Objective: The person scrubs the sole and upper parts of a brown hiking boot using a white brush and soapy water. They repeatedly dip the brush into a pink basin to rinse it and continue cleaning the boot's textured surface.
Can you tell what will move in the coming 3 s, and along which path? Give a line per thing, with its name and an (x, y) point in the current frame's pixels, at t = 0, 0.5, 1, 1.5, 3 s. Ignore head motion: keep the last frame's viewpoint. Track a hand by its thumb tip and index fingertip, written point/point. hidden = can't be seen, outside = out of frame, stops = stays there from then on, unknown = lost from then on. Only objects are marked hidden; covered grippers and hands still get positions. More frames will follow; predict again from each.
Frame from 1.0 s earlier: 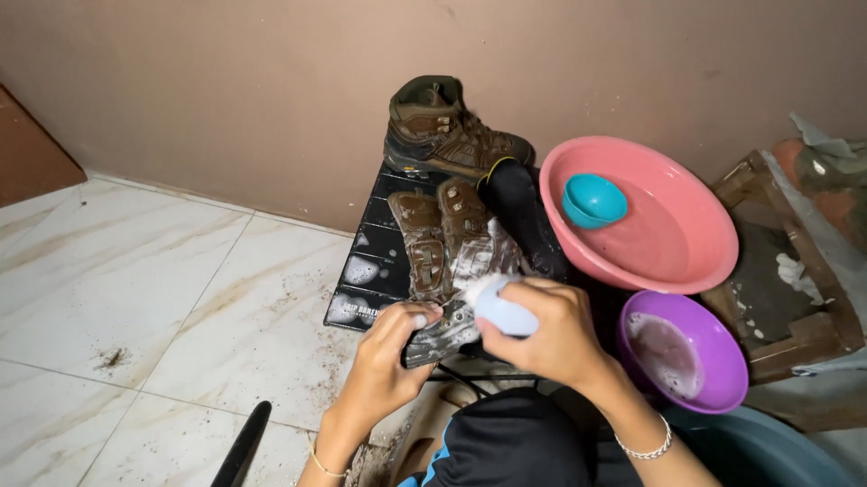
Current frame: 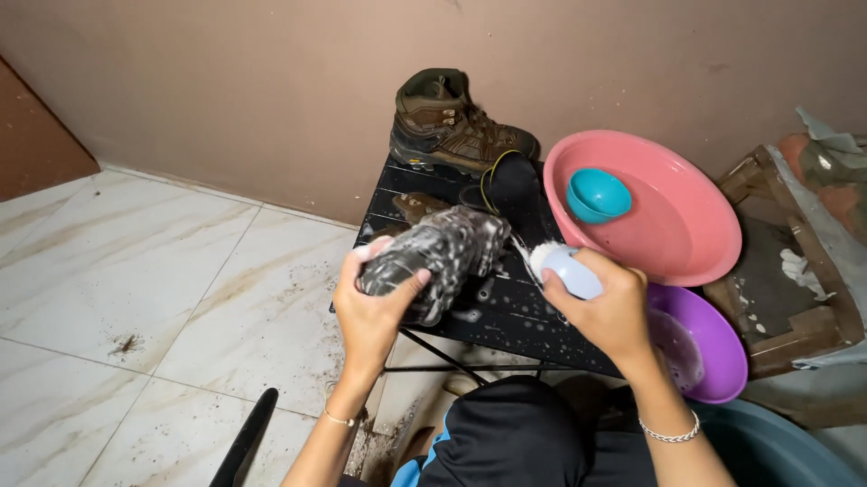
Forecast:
soapy brown hiking boot: (433, 254) (468, 255) (474, 261) (477, 269) (445, 243)
white scrub brush: (566, 271) (525, 289) (458, 297) (426, 344) (549, 298)
left hand: (428, 273)/(387, 248) (391, 297)/(415, 294) (400, 310)/(412, 304) (401, 310)/(421, 317) (393, 258)/(359, 285)
right hand: (547, 270)/(565, 280) (505, 295)/(525, 288) (437, 308)/(449, 280) (404, 362)/(427, 350) (524, 291)/(546, 293)

